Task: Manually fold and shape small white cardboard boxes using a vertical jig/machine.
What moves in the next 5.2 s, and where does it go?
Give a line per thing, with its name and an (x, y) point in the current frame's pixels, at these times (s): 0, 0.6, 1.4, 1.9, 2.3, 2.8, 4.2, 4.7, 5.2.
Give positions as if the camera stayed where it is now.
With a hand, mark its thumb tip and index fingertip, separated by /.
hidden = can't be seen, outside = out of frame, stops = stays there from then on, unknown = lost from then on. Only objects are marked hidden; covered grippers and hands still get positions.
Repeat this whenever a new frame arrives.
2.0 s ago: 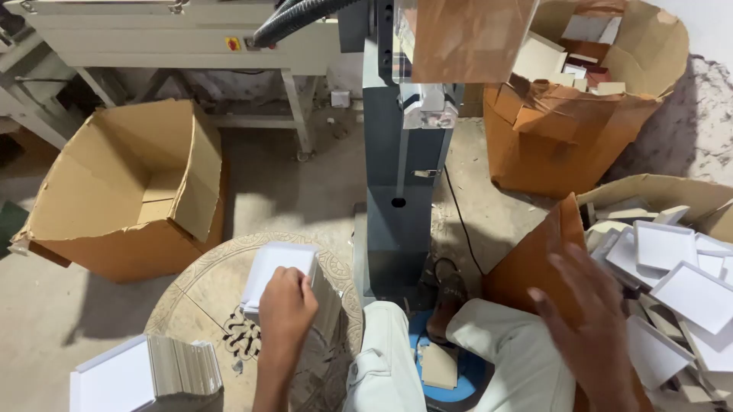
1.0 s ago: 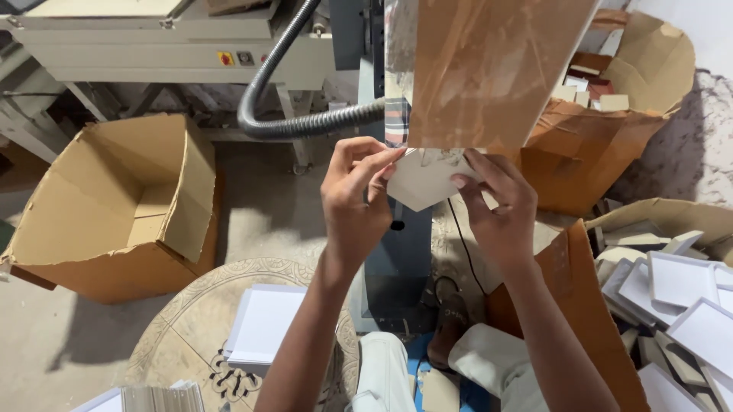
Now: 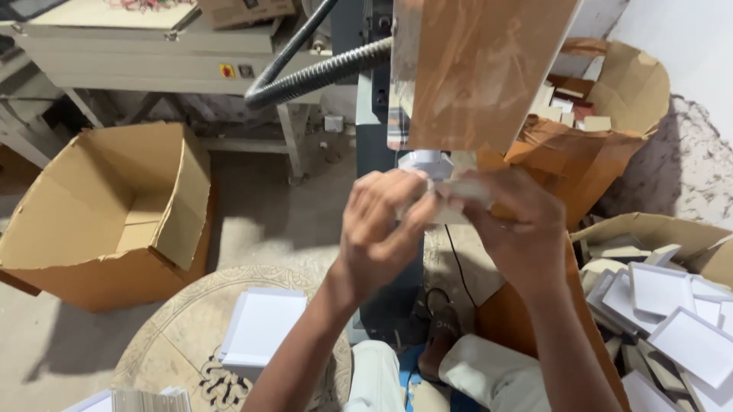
small white cardboard box tray: (447, 201) (422, 173) (432, 227) (424, 248) (430, 260) (438, 186) outside hidden hidden
left hand: (433, 204)/(438, 194) (378, 171)/(394, 155) (379, 223)/(398, 211) (409, 253)/(418, 239) (405, 252)/(405, 244) (399, 190)/(399, 171) outside/(408, 298) outside outside
right hand: (452, 205)/(454, 177) (456, 181)/(465, 162) (468, 230)/(478, 209) (474, 246)/(473, 230) (475, 255)/(473, 238) (469, 200)/(483, 168) outside outside outside

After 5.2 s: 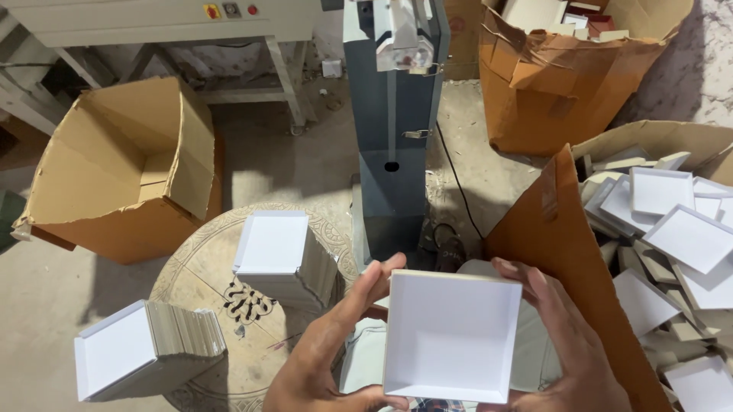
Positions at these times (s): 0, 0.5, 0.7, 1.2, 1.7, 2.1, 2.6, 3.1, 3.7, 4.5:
small white cardboard box tray: (451, 336) (477, 363) (497, 363) (468, 325) (587, 258) (719, 280) stops
small white cardboard box tray: (273, 241) (273, 241) (273, 241) (273, 241) (273, 241) (271, 232) (417, 121) (409, 92) (434, 70) (432, 73)
left hand: (402, 393)/(374, 264) (414, 381)/(408, 331) (407, 382)/(413, 342) (414, 316)/(409, 283) (363, 251)/(359, 235) (302, 230)/(299, 229) (379, 87)/(374, 65) (375, 58)/(376, 43) (401, 60)/(405, 42) (400, 54)/(407, 36)
right hand: (479, 399)/(537, 266) (474, 382)/(548, 335) (467, 369)/(545, 331) (474, 344)/(524, 289) (513, 326)/(528, 269) (557, 274)/(580, 246) (444, 107)/(453, 69) (436, 63)/(441, 56) (435, 60)/(452, 28) (435, 80)/(434, 56)

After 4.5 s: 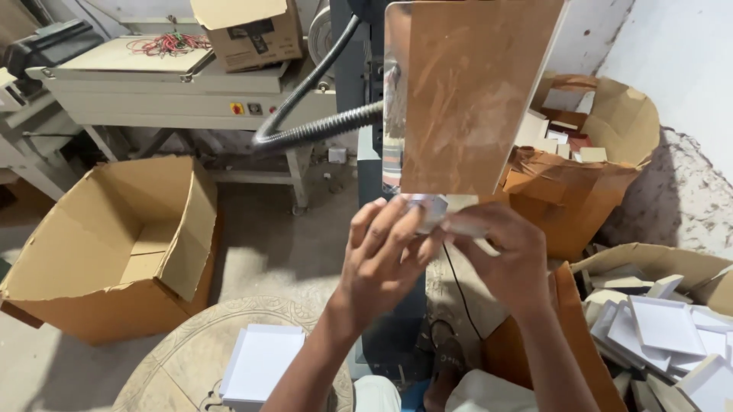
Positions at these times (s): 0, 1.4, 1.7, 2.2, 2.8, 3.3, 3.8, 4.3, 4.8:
small white cardboard box tray: (444, 220) (422, 217) (425, 222) (460, 323) outside outside outside outside outside
left hand: (421, 225)/(430, 217) (385, 209)/(391, 195) (386, 213)/(392, 196) (400, 305)/(399, 280) outside/(371, 386) outside outside outside outside
right hand: (450, 237)/(450, 217) (451, 220)/(458, 202) (463, 228)/(471, 210) (505, 331)/(523, 339) outside/(504, 410) outside outside outside outside

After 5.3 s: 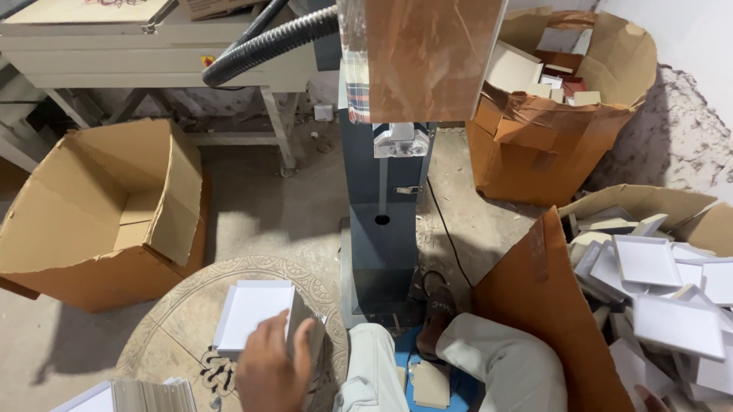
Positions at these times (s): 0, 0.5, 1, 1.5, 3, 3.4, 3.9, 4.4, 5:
small white cardboard box tray: (254, 315) (307, 310) (396, 171) (397, 160) (395, 158) (413, 160) (395, 159) (396, 166) (392, 153)
left hand: (306, 324)/(290, 307) (289, 331)/(286, 330) (354, 170)/(353, 143) (358, 154)/(367, 129) (358, 151)/(361, 134) (385, 163)/(387, 152) (352, 159)/(354, 140) (357, 177)/(359, 158) (358, 155)/(361, 130)
right hand: (555, 382)/(562, 353) (507, 362)/(517, 330) (426, 164)/(435, 135) (430, 150)/(431, 134) (425, 159)/(431, 134) (429, 181)/(430, 156) (432, 163)/(435, 143) (433, 169)/(437, 144) (433, 147)/(440, 134)

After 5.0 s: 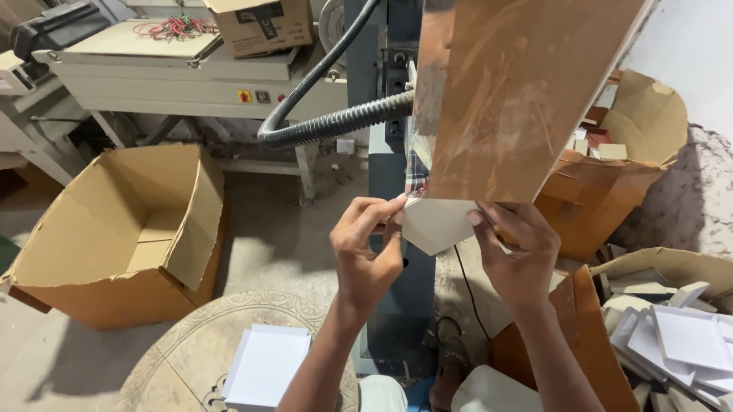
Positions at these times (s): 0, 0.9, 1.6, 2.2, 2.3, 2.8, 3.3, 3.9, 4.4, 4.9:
small white cardboard box tray: (436, 222) (458, 265) (463, 400) outside outside outside outside outside outside hidden
small white cardboard box tray: (267, 366) (267, 366) (267, 366) (267, 366) (267, 366) (266, 364) (266, 360) (262, 361) (373, 357) (444, 227)
left hand: (397, 216)/(405, 194) (404, 248)/(409, 231) (420, 403)/(411, 291) outside/(401, 320) outside/(410, 332) (306, 363)/(298, 368) (298, 358)/(295, 357) (296, 361)/(292, 361) (334, 357)/(337, 356) (412, 208)/(413, 195)
right hand: (474, 214)/(481, 200) (504, 270)/(519, 268) outside outside/(545, 325) outside/(548, 336) outside (450, 239)/(472, 213) (533, 225)/(523, 220) (467, 354)/(467, 310) (480, 224)/(485, 205)

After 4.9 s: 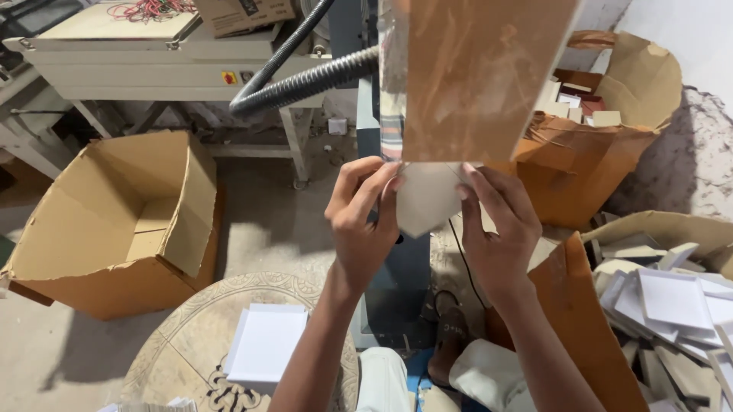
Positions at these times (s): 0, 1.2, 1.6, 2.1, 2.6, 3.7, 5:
small white cardboard box tray: (427, 195) (419, 195) (417, 198) (429, 201) (420, 204) (430, 204) (563, 361)
left hand: (394, 177)/(394, 163) (377, 184)/(387, 168) (373, 194)/(386, 173) (374, 202)/(394, 171) (375, 195)/(388, 174) (384, 196)/(394, 175) (399, 399)/(367, 312)
right hand: (465, 191)/(469, 170) (466, 193)/(464, 178) (456, 191)/(456, 170) (469, 193)/(488, 162) (459, 196)/(459, 179) (463, 197)/(476, 168) outside/(600, 351)

